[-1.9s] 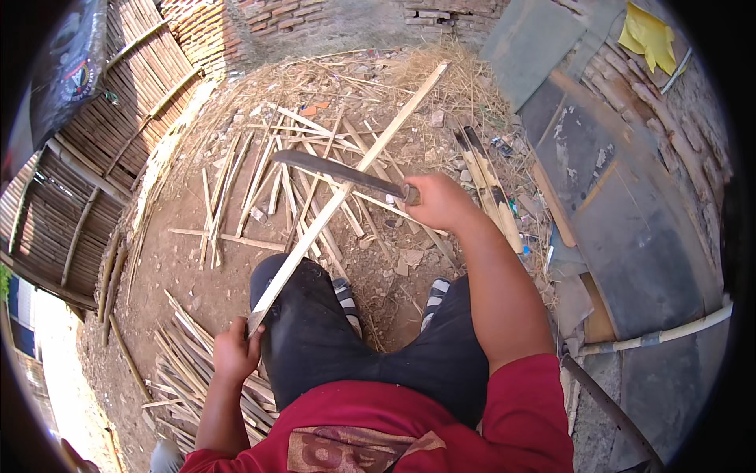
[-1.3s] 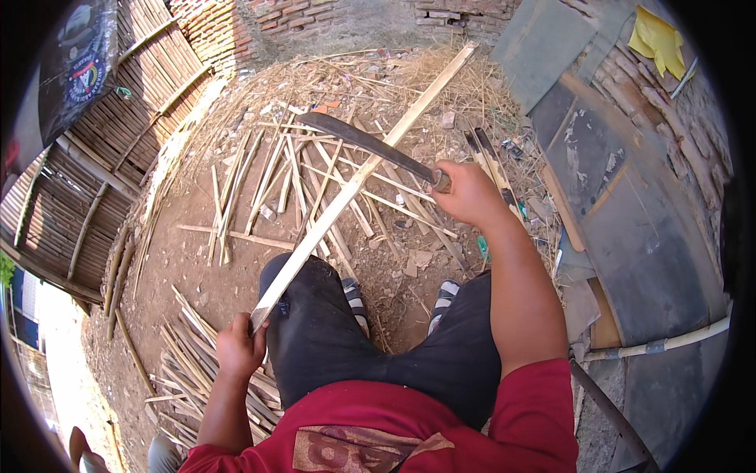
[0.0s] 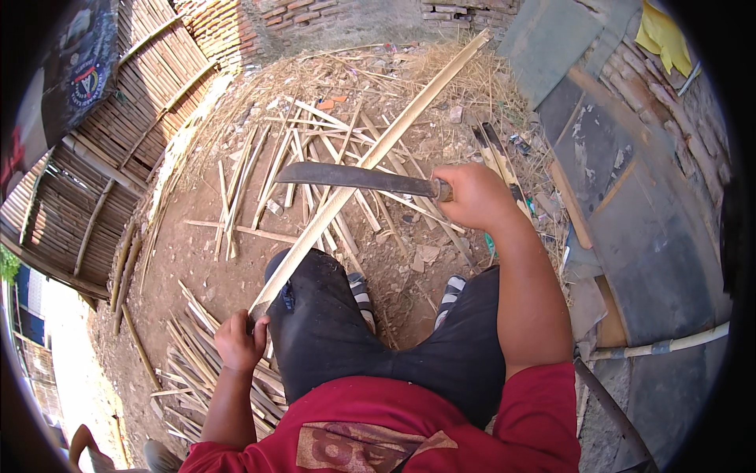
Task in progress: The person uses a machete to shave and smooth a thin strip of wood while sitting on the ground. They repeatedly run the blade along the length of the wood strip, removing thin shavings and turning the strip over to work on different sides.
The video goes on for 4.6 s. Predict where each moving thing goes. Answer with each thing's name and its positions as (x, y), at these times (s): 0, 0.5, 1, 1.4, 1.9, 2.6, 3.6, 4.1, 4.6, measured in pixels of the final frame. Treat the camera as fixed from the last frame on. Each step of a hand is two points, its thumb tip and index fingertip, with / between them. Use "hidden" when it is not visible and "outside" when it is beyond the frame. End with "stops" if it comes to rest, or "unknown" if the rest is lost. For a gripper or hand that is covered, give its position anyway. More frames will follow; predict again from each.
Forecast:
machete: (364, 179) (363, 168) (346, 203) (337, 208) (331, 223) (372, 145) (349, 182) (339, 214) (336, 223)
long thin bamboo strip: (364, 169) (366, 181) (364, 182) (365, 174) (376, 186) (367, 161) (372, 173) stops
left hand: (267, 319)/(247, 317) (269, 321)/(250, 322) (263, 329)/(246, 328) (269, 333)/(263, 341) (273, 329)/(264, 339) (278, 318)/(275, 334) (283, 321)/(275, 330) (284, 321)/(271, 325) (279, 322)/(264, 322)
right hand: (443, 205)/(434, 187) (436, 202)/(430, 183) (427, 215)/(420, 197) (414, 219)/(412, 199) (403, 232)/(410, 216) (432, 193)/(433, 176) (415, 213)/(417, 193) (413, 226)/(411, 208) (413, 229)/(406, 207)

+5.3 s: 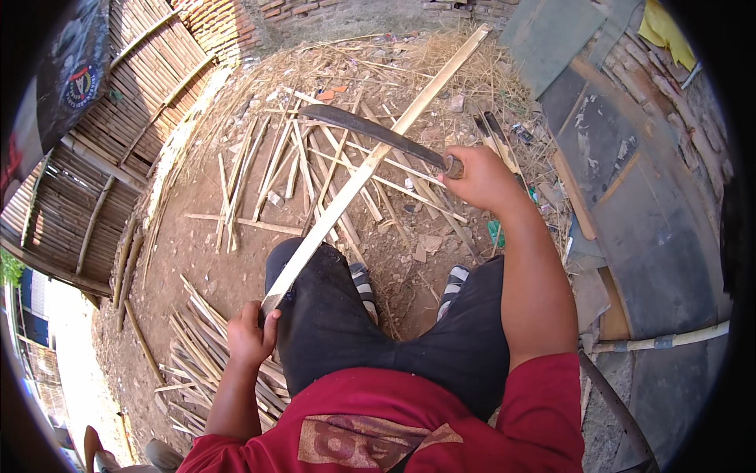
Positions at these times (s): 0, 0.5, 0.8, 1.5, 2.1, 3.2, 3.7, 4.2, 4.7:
machete: (383, 134) (373, 145) (346, 193) (346, 187) (338, 192) (315, 221) (346, 170) (317, 234) (356, 164)
left hand: (276, 311)/(261, 309) (278, 313)/(261, 311) (278, 313)/(262, 312) (283, 311)/(267, 311) (295, 311)/(282, 313) (315, 285)/(295, 288) (319, 281)/(301, 287) (319, 285)/(302, 290) (313, 290)/(294, 295)
right hand: (441, 185)/(442, 165) (437, 187)/(435, 169) (428, 207)/(424, 187) (419, 208)/(418, 189) (412, 213)/(411, 199) (391, 231)/(389, 217) (405, 208)/(410, 192) (398, 226)/(393, 206) (415, 206)/(416, 190)

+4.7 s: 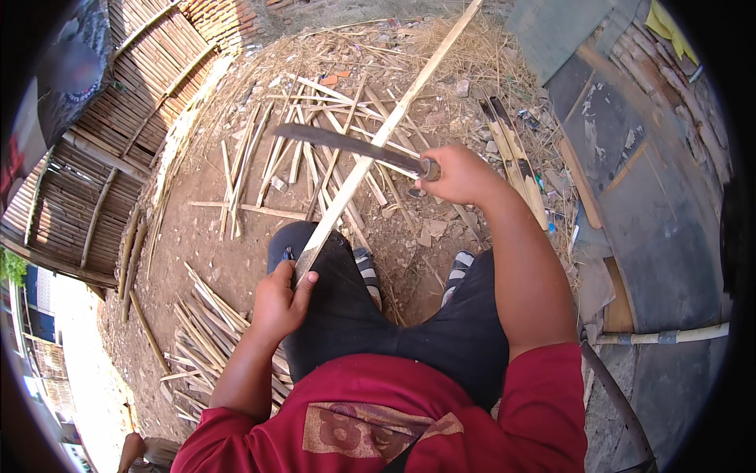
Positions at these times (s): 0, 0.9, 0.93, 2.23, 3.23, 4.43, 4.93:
machete: (358, 147) (394, 111) (404, 100) (405, 106) (406, 99) (434, 79) (378, 120)
long thin bamboo strip: (384, 135) (386, 147) (385, 147) (375, 147) (378, 156) (379, 160) (373, 153)
left hand: (314, 275)/(296, 280) (295, 297)/(278, 295) (293, 299)/(276, 296) (278, 303)/(261, 298) (270, 314)/(257, 312) (275, 317)/(265, 318) (281, 315)/(274, 318)
right hand: (419, 190)/(420, 173) (444, 166)/(452, 150) (447, 162)/(455, 147) (449, 158)/(458, 141) (454, 153)/(461, 135) (453, 150)/(465, 134) (435, 173)/(443, 159)

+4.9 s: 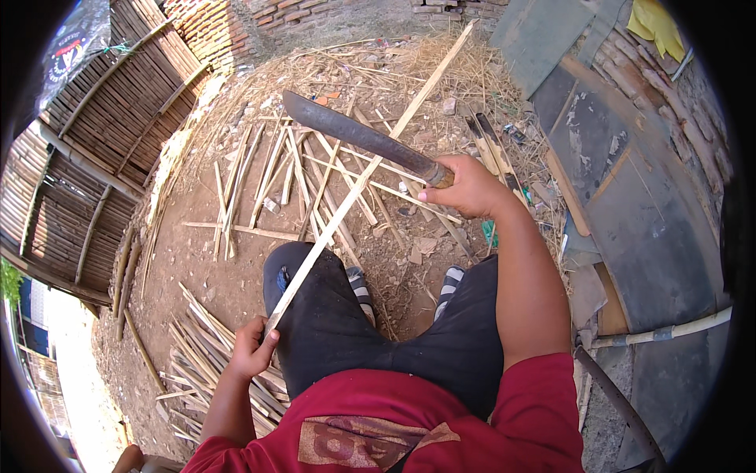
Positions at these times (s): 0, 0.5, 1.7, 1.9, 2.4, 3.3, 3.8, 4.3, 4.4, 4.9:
machete: (372, 141) (404, 117) (326, 197) (336, 178) (281, 230) (324, 206) (368, 126) (384, 111) (361, 135) (349, 162)
long thin bamboo strip: (367, 173) (371, 165) (301, 140) (306, 134) (321, 148) (358, 161) (348, 174) (346, 170) (343, 164) (357, 157)
left hand: (279, 331)/(272, 334) (281, 325)/(275, 330) (260, 298)/(257, 293) (261, 298)/(260, 293) (269, 305)/(274, 304) (258, 317)/(260, 312) (248, 328)/(250, 324) (257, 325)/(265, 330) (258, 325)/(268, 330) (265, 318)/(273, 323)
right hand: (427, 191)/(434, 177) (434, 190)/(441, 178) (398, 204)/(405, 182) (404, 198)/(391, 161) (372, 226)/(362, 203) (401, 193)/(403, 182) (435, 167)/(441, 153) (444, 167)/(448, 158) (433, 178)/(437, 166) (423, 186)/(425, 174)

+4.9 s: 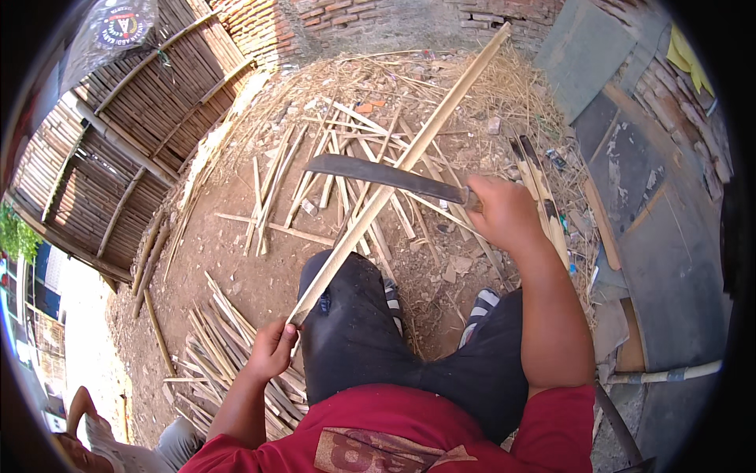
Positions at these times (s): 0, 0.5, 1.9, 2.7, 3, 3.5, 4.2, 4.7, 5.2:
machete: (393, 177) (388, 198) (417, 140) (433, 127) (417, 151) (423, 141) (404, 172) (406, 152) (373, 202)
long thin bamboo strip: (398, 171) (410, 187) (414, 155) (406, 166) (412, 190) (416, 196) (403, 175) (410, 176) (413, 177)
left hand: (292, 326)/(299, 332) (291, 333)/(296, 337) (320, 301)/(324, 311) (305, 321)/(314, 340) (301, 333)/(309, 353) (305, 335)/(311, 355) (308, 323)/(317, 340) (309, 326)/(318, 345) (310, 317)/(311, 323)
right hand: (466, 207)/(469, 195) (463, 216)/(465, 201) (470, 196)/(475, 181) (474, 186)/(479, 170) (473, 203)/(475, 189) (469, 202)/(470, 179) (461, 216)/(461, 202) (462, 206)/(460, 188) (454, 224)/(457, 209)

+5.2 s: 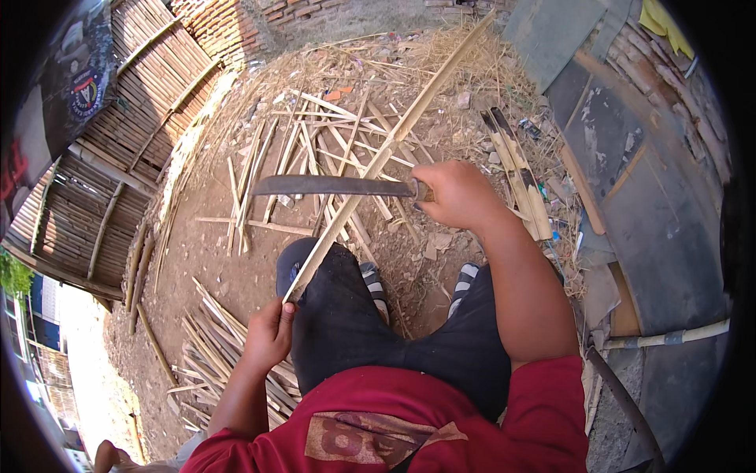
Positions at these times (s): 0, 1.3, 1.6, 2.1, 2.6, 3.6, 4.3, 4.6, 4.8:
machete: (343, 186) (353, 193) (369, 160) (362, 177) (355, 197) (379, 152) (412, 130) (344, 244) (400, 139)
long thin bamboo strip: (382, 157) (359, 211) (354, 212) (366, 216) (371, 216) (381, 201) (372, 212) (378, 209) (366, 208)
left hand: (292, 305)/(294, 310) (288, 355)/(290, 365) (289, 353)/(289, 360) (289, 356)/(288, 357) (285, 360)/(284, 362) (282, 358)/(283, 362) (279, 355)/(281, 366) stops
right hand: (425, 201)/(427, 185) (410, 222)/(411, 209) (419, 208)/(418, 192) (427, 210)/(424, 197) (441, 201)/(436, 187) (455, 192)/(455, 176) (456, 187)/(455, 171) (423, 233)/(419, 215) (447, 195)/(448, 181)

